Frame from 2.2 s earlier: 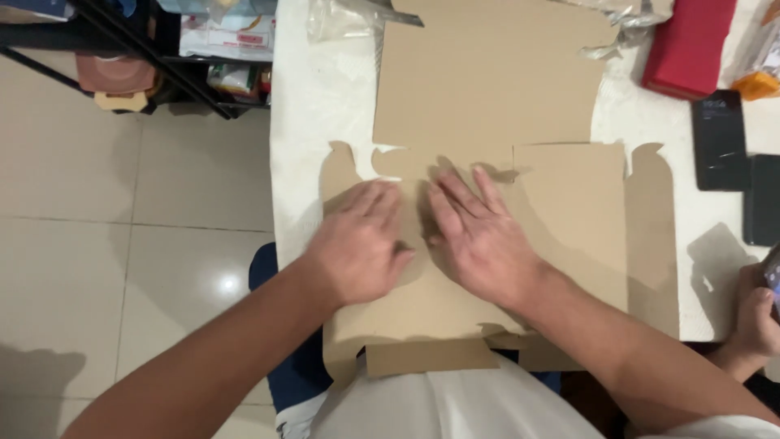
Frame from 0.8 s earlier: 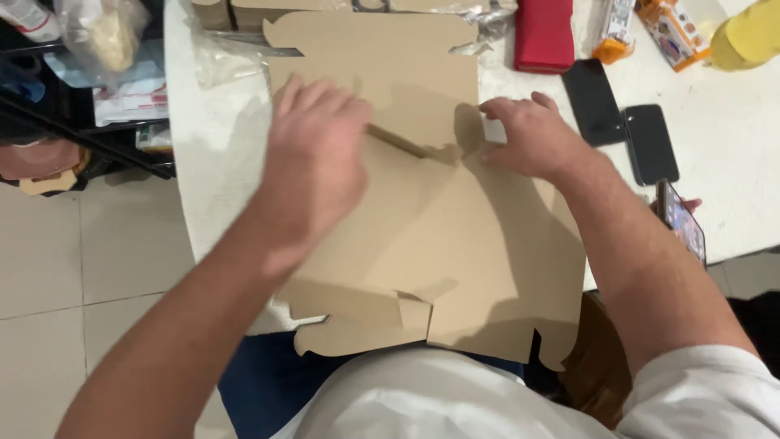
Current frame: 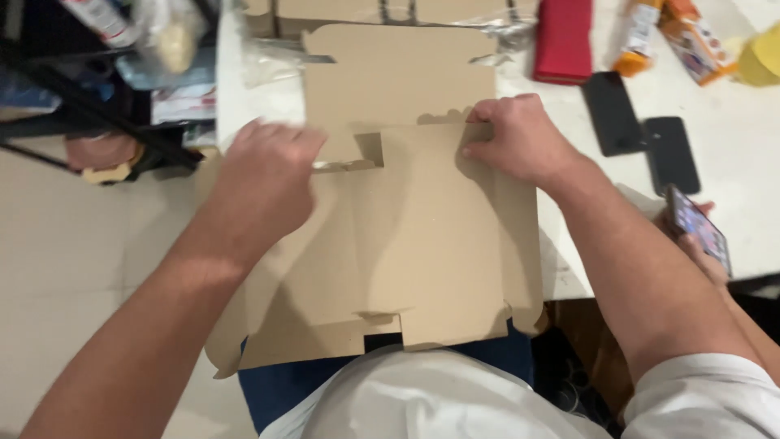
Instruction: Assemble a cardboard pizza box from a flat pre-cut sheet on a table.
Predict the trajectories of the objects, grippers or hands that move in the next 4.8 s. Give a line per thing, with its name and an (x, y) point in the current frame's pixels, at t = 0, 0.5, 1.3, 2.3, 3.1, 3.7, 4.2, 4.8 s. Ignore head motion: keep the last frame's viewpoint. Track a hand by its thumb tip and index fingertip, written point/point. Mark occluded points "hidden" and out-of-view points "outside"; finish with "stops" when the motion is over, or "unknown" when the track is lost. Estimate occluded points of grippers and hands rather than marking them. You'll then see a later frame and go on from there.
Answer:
brown cardboard pizza box blank: (375, 238) (361, 249) (353, 248) (353, 256) (346, 207) (341, 199) (340, 193) (334, 199)
left hand: (302, 173)/(319, 153) (395, 151)/(400, 158) (403, 216)/(394, 179) (404, 346)/(415, 295) (410, 314)/(412, 257) (414, 268)/(410, 270) (415, 252)/(392, 204) (463, 259)/(443, 186)
right hand: (474, 157)/(473, 128) (457, 150)/(451, 136) (448, 194)/(443, 161) (542, 294)/(532, 243) (454, 325)/(458, 273) (459, 271)/(451, 267) (435, 262)/(469, 222) (493, 224)/(502, 202)

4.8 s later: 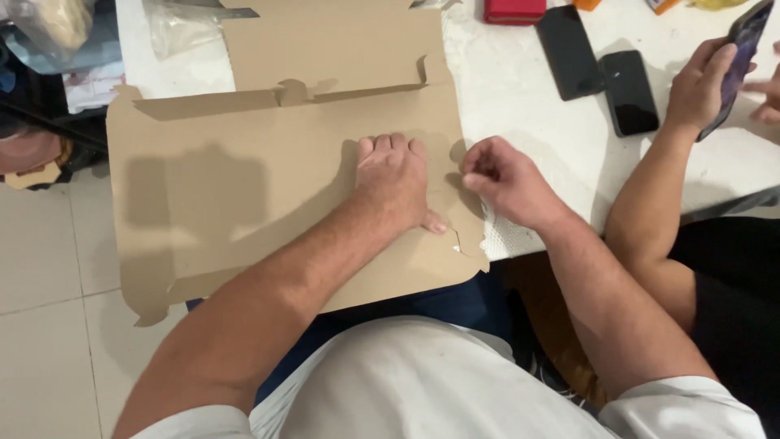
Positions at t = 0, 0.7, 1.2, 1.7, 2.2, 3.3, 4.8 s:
brown cardboard pizza box blank: (299, 183) (430, 236) (347, 133) (359, 135) (359, 143) (350, 156) (284, 164)
left hand: (436, 229)/(408, 159) (426, 378)/(442, 387) (306, 285)/(323, 258) (329, 249)/(316, 236) (382, 242)/(354, 202) (324, 262)/(322, 260) (385, 246)/(384, 264)
right hand: (462, 191)/(468, 169) (541, 320)/(544, 304) (370, 247)/(373, 249) (447, 240)/(456, 223) (422, 243)/(440, 197) (354, 305)/(359, 302) (411, 266)/(440, 255)

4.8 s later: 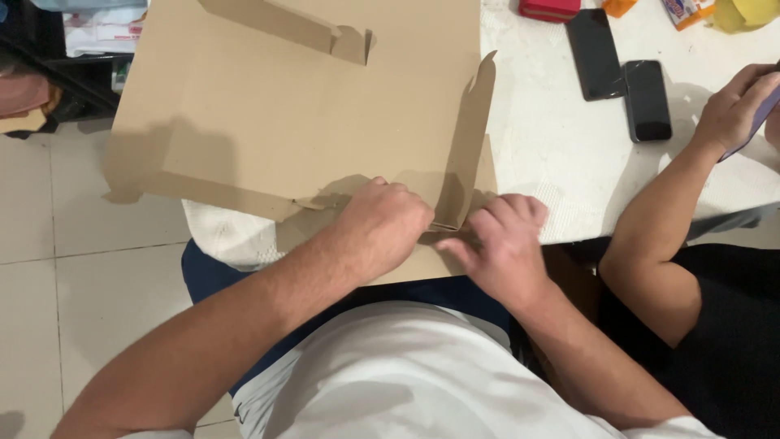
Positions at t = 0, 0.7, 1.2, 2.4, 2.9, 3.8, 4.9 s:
brown cardboard pizza box blank: (319, 122) (328, 126) (328, 121) (306, 162) (303, 166) (282, 173) (284, 170)
left hand: (413, 216)/(409, 234) (289, 224)/(320, 175) (340, 181)/(356, 176) (416, 154)/(452, 129) (442, 148)/(442, 152) (418, 140)/(429, 140) (421, 144)/(424, 147)
right hand: (436, 238)/(465, 230) (444, 223)/(475, 168) (409, 192)/(414, 177) (486, 176)/(485, 182) (482, 178)/(471, 165) stops

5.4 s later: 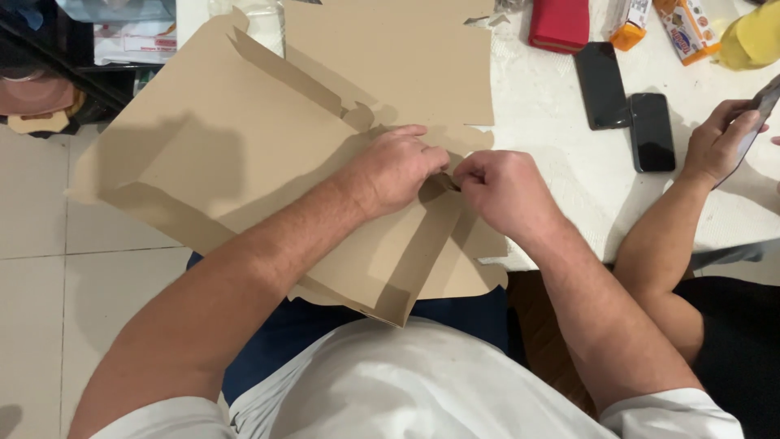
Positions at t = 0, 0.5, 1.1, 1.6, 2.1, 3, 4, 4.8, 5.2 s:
brown cardboard pizza box blank: (292, 189) (292, 190) (295, 180) (359, 130) (361, 153) (364, 149) (355, 148) (363, 137) (361, 137)
left hand: (431, 166)/(432, 172) (433, 166)/(433, 171) (448, 194)/(447, 196) (435, 250)/(415, 214) (303, 252)/(307, 257) (343, 213)/(331, 236) (312, 220)/(318, 239) (322, 212)/(328, 220) (305, 195)/(315, 201)
right hand: (472, 188)/(459, 180) (480, 194)/(469, 186) (435, 261)/(451, 229) (478, 199)/(483, 169) (410, 218)/(425, 216) (397, 220)/(405, 216) (412, 213)/(407, 209) (369, 204)/(376, 208) (361, 198)/(366, 202)

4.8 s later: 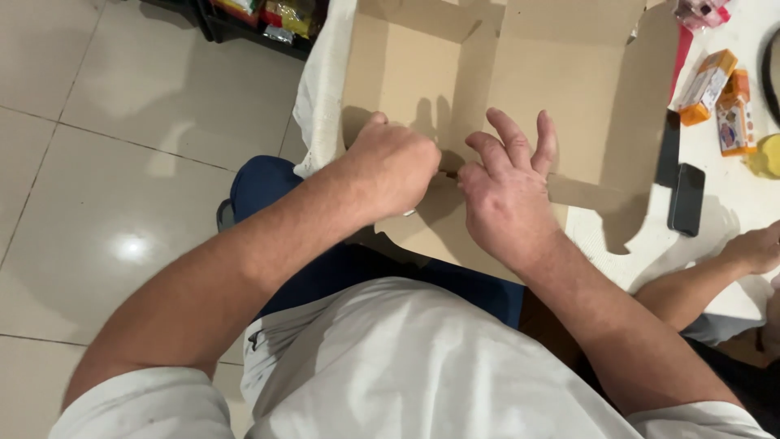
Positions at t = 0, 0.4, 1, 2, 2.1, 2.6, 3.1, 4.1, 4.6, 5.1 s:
brown cardboard pizza box blank: (487, 110) (486, 109) (473, 97) (482, 181) (483, 183) (483, 190) (478, 197) (475, 203) (492, 159) (502, 129)
left hand: (414, 166)/(412, 177) (410, 143)/(410, 153) (422, 164)/(412, 180) (437, 71)/(428, 84) (437, 68)/(432, 89) (440, 94)/(444, 106) (437, 99)/(456, 95) (430, 118)/(427, 123) (384, 129)/(369, 104) (427, 103)/(436, 69)
right hand: (461, 176)/(469, 180) (453, 168)/(458, 172) (486, 185)/(500, 138) (489, 99)/(493, 101) (483, 104)/(490, 103) (489, 96)/(486, 109) (474, 99)/(478, 114) (576, 148)/(624, 105) (648, 133)/(645, 104) (670, 207)/(731, 144)

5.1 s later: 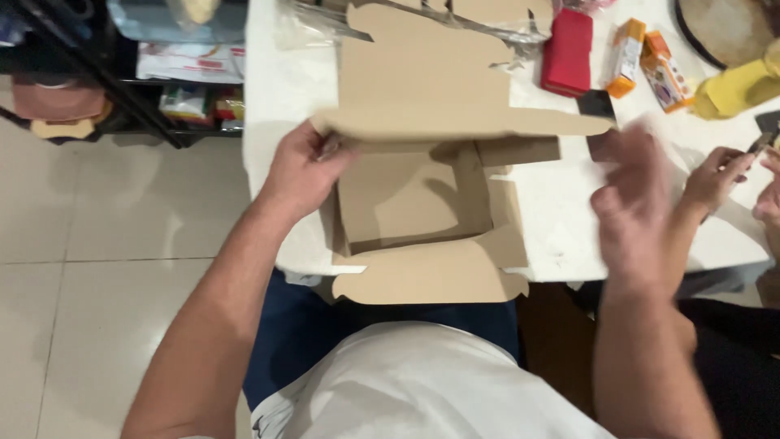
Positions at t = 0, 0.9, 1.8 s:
brown cardboard pizza box blank: (427, 159) (408, 160) (432, 229)
left hand: (350, 157)/(350, 125) (335, 159)/(341, 112) (334, 258)/(365, 191)
right hand: (590, 193)/(631, 117) (484, 208)/(509, 152) (502, 232)/(493, 179)

